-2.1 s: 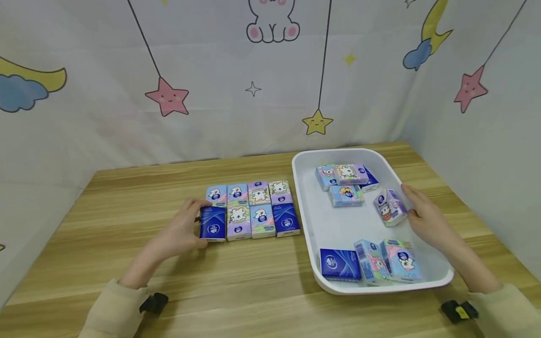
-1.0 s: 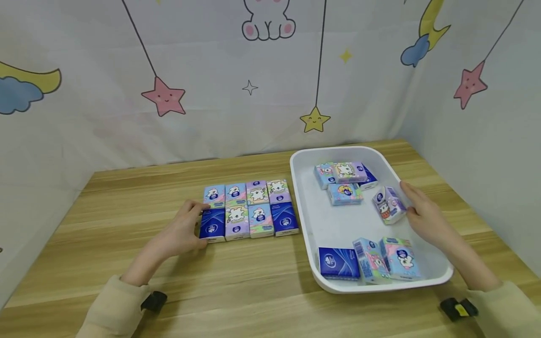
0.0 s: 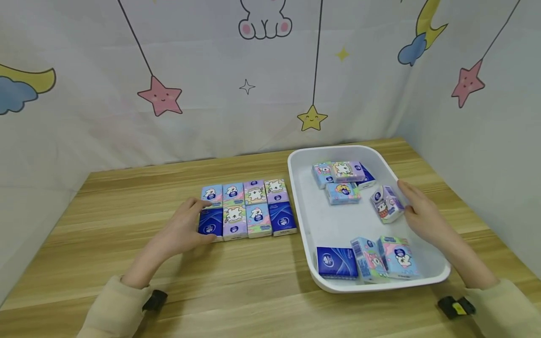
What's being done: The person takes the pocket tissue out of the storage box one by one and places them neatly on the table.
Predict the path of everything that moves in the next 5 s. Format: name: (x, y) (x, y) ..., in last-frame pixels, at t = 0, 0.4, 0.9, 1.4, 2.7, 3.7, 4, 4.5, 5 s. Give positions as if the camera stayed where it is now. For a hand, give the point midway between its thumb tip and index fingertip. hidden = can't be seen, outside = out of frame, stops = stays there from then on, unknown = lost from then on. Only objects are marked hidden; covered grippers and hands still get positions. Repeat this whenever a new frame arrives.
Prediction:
purple cartoon tissue pack: (387, 204) (387, 204) (387, 204) (387, 204) (389, 208) (387, 208) (387, 206) (377, 195) (370, 181)
left hand: (211, 217) (221, 209) (259, 204) (295, 206) (383, 201) (387, 205) (386, 204) (377, 196) (366, 174)

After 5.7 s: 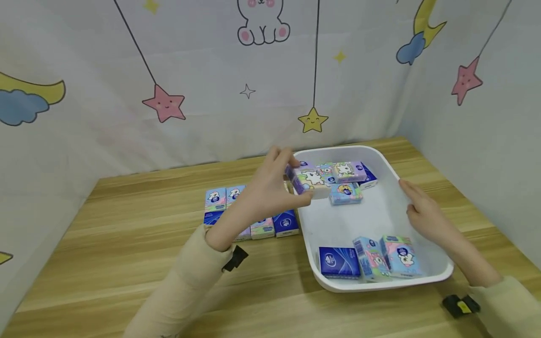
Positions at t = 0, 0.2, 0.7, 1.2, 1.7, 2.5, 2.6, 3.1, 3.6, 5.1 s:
purple cartoon tissue pack: (308, 179) (290, 194) (282, 229) (289, 246) (293, 250) (292, 250) (292, 250) (292, 250) (292, 249) (289, 246)
left hand: (300, 183) (283, 197) (273, 232) (279, 247) (283, 251) (283, 249) (283, 249) (285, 250) (286, 250) (363, 249)

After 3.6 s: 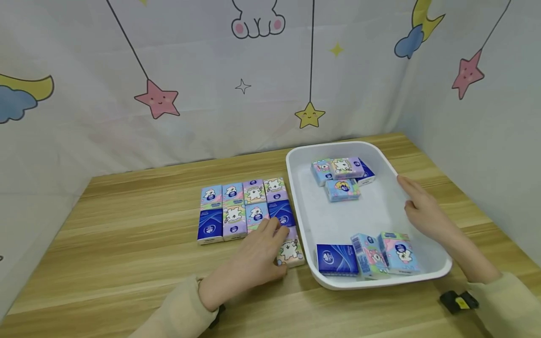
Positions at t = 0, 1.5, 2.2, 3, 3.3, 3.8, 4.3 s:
light blue tissue pack with pink bear: (369, 255) (369, 255) (373, 255) (375, 256) (375, 255) (370, 247) (357, 244)
left hand: (283, 248) (361, 246) (365, 254) (365, 256) (364, 254) (359, 244) (346, 240)

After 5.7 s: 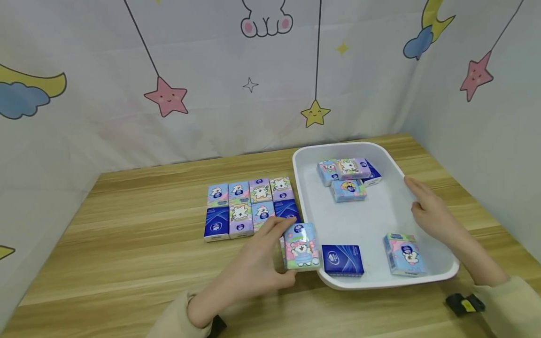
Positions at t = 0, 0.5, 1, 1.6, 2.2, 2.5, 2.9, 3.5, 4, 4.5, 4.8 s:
light blue tissue pack with pink bear: (301, 246) (288, 245) (270, 241) (266, 244) (266, 245) (269, 245) (270, 244) (269, 244) (276, 250) stops
left hand: (292, 244) (280, 246) (264, 244) (260, 247) (259, 247) (261, 246) (263, 246) (265, 245) (267, 240) (288, 225) (314, 224)

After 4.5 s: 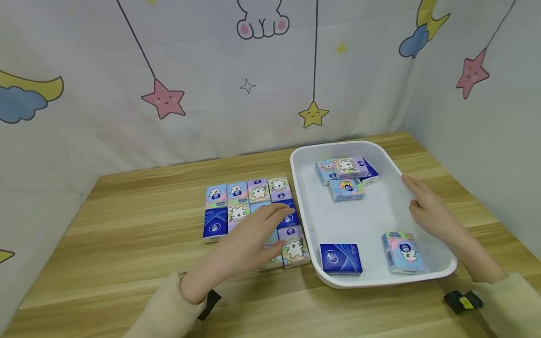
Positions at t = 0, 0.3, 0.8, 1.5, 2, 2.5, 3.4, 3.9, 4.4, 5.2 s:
dark blue tissue pack: (341, 259) (341, 259) (341, 259) (343, 261) (349, 264) (350, 263) (338, 233) (322, 223) (307, 219) (274, 233)
left hand: (286, 225) (311, 223) (332, 231) (345, 247) (347, 258) (344, 262) (335, 232) (320, 221) (304, 216) (273, 230)

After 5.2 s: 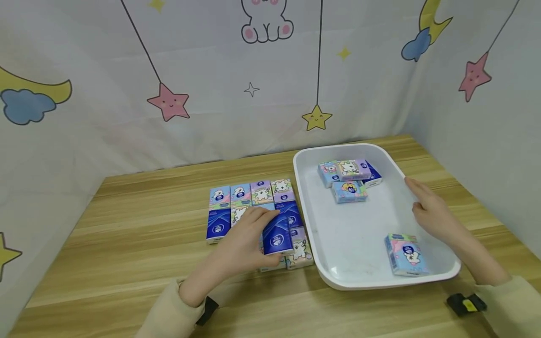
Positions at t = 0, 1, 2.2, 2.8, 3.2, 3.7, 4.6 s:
dark blue tissue pack: (277, 234) (244, 250) stops
left hand: (276, 231) (244, 247) (245, 249) (248, 249) (251, 247) (259, 234) (328, 230)

